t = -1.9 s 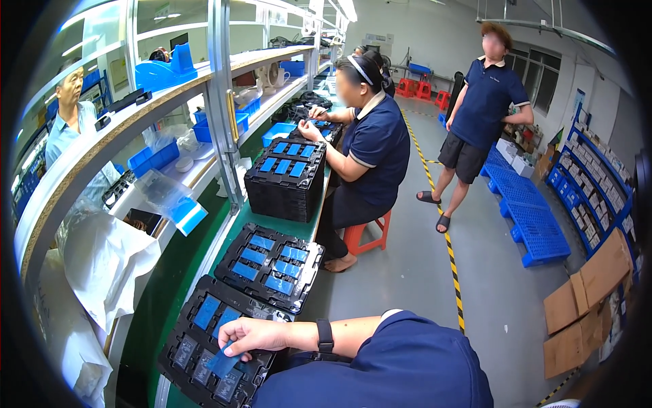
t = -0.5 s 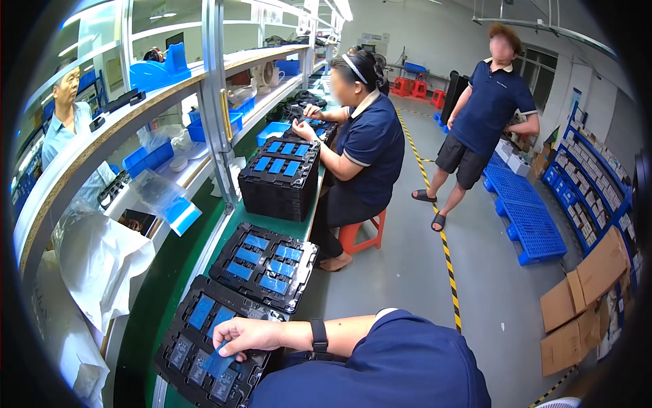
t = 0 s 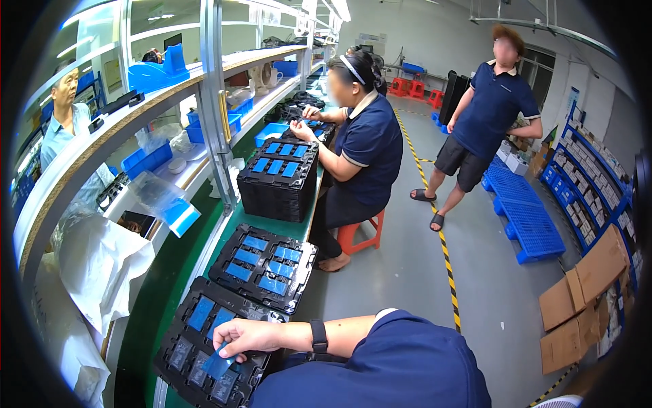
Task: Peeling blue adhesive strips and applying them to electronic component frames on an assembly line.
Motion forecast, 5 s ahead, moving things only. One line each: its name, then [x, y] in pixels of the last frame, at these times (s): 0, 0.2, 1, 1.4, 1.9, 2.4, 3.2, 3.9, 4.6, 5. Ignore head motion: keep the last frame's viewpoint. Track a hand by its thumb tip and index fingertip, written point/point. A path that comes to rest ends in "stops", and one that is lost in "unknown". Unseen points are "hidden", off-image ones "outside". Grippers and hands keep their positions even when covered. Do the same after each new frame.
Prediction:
blue adhesive film piece: [218, 362] [222, 363] [222, 364] [202, 359] [205, 371] [231, 384] [232, 383] [233, 383] [223, 384] [226, 388]
right hand: [221, 355]/[219, 354] [223, 357]/[222, 355] [224, 354]/[222, 353] [205, 350]/[203, 345] [204, 366]/[208, 359] [227, 379]/[233, 373] [228, 379]/[234, 373] [231, 377]/[234, 372] [241, 366]/[215, 362] [216, 380]/[191, 363]

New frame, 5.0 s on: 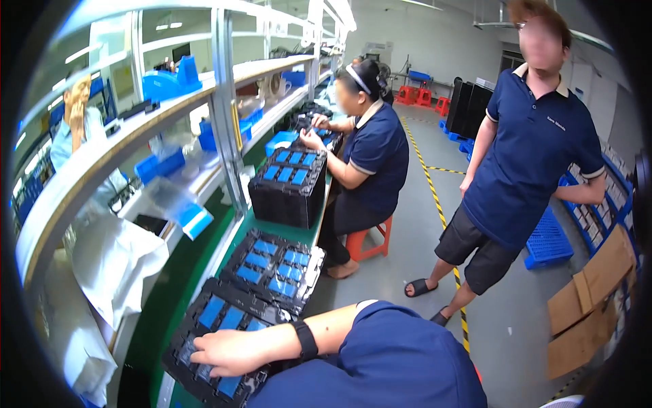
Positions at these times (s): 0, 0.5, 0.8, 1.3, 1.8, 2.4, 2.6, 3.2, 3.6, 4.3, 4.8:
blue adhesive film piece: outside [185, 374] [188, 375] [191, 372] [194, 371] [196, 377] [198, 380] hidden hidden [199, 341] [202, 350]
left hand: outside [182, 377]/[184, 374] [183, 379]/[184, 382] [186, 378]/[186, 374] [180, 377]/[181, 373] [185, 380]/[183, 373] [187, 379]/[187, 375] [194, 377]/[195, 382] [194, 383]/[206, 386] outside outside
right hand: [220, 377]/[196, 360] [199, 383]/[192, 373] [201, 384]/[202, 378] [203, 380]/[196, 373] [200, 381]/[186, 371] [201, 377]/[188, 372] [203, 377]/[190, 373] [204, 380]/[198, 376] [207, 386]/[204, 380] [204, 345]/[183, 323] [199, 345]/[195, 340]

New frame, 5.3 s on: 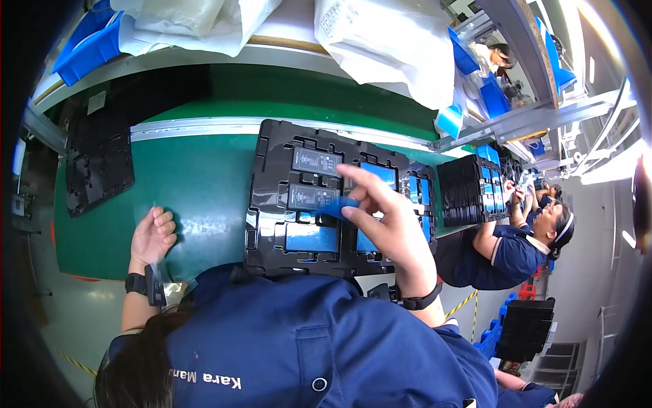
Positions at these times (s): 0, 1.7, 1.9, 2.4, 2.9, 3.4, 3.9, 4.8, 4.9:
blue adhesive film piece: [337, 208] [315, 199] [314, 198] [314, 199] [309, 196] [310, 195] [313, 196] stops
clear plastic backing strip: [163, 273] [166, 272] [166, 271] [168, 276] [148, 243] [134, 211] [206, 152] [133, 280] [130, 295]
left hand: [153, 207]/[154, 215] [155, 207]/[157, 215] [155, 207]/[155, 216] [153, 206]/[155, 215] [147, 206]/[146, 214] [148, 198]/[162, 194] [185, 150]/[188, 123] [119, 264]/[118, 270] [112, 282]/[113, 285]
right hand: [350, 209]/[346, 183] [328, 194]/[337, 197] [326, 195]/[335, 198] [326, 197]/[338, 194] [333, 213]/[325, 200] [321, 215]/[321, 201] [315, 227]/[333, 178] [419, 131]/[418, 115] [450, 143]/[443, 137]

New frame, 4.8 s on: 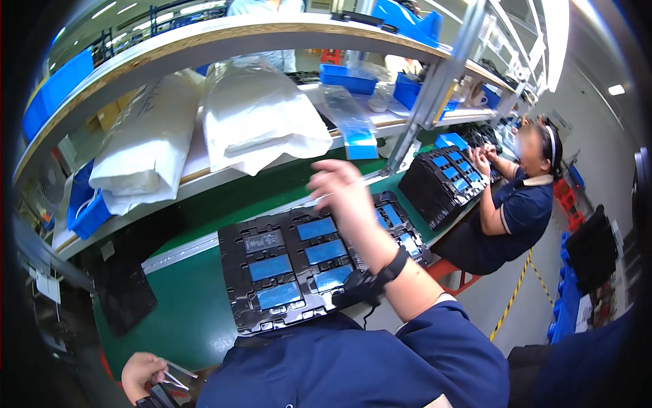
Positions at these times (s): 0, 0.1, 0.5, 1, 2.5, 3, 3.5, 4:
clear plastic backing strip: [177, 375] [183, 394] [224, 386] [216, 394] hidden hidden hidden hidden
long backing strip with blue films: [354, 128] [354, 128] [354, 128] [365, 136] [256, 235] [262, 266] [260, 270] [203, 261]
blue adhesive film piece: hidden hidden hidden hidden [260, 281] [259, 293] [260, 289] [269, 228]
left hand: [162, 365]/[163, 370] [164, 386]/[166, 388] [216, 402]/[219, 407] [216, 404]/[220, 403] [238, 317]/[220, 251] [262, 306]/[246, 257] [247, 292]/[239, 300] [164, 281]/[195, 284]
right hand: [318, 178]/[317, 165] [373, 164]/[368, 163] [426, 138]/[417, 131] [401, 121]/[401, 124] [278, 267]/[271, 262] [281, 283]/[273, 238] [269, 281]/[263, 273] [275, 222]/[283, 222]

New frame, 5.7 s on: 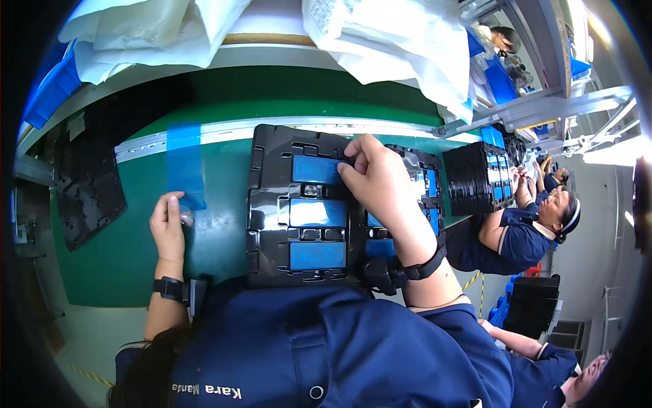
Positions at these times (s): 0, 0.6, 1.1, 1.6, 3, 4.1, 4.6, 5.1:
blue adhesive film piece: [318, 170] [317, 169] [317, 168] [317, 168] [316, 166] [316, 172] [314, 209] [328, 162]
right hand: [346, 165]/[355, 161] [327, 177]/[319, 157] [321, 179]/[308, 156] [334, 181]/[328, 167] [316, 166]/[306, 150] [343, 176]/[334, 157] [347, 214]/[341, 204] [339, 162]/[348, 164]

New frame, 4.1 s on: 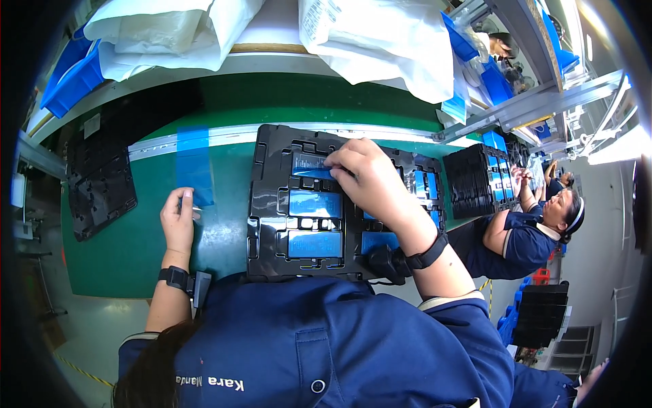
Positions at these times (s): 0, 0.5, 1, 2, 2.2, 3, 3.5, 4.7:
blue adhesive film piece: [316, 172] [312, 206] [326, 162] [325, 169] [324, 170] [325, 169] [324, 168] [317, 169]
right hand: [339, 172]/[329, 155] [342, 206]/[336, 197] [333, 158]/[343, 162] [330, 164]/[338, 165] [328, 164]/[338, 166] [329, 165]/[338, 167] [326, 165]/[338, 159] [398, 193]/[418, 178]

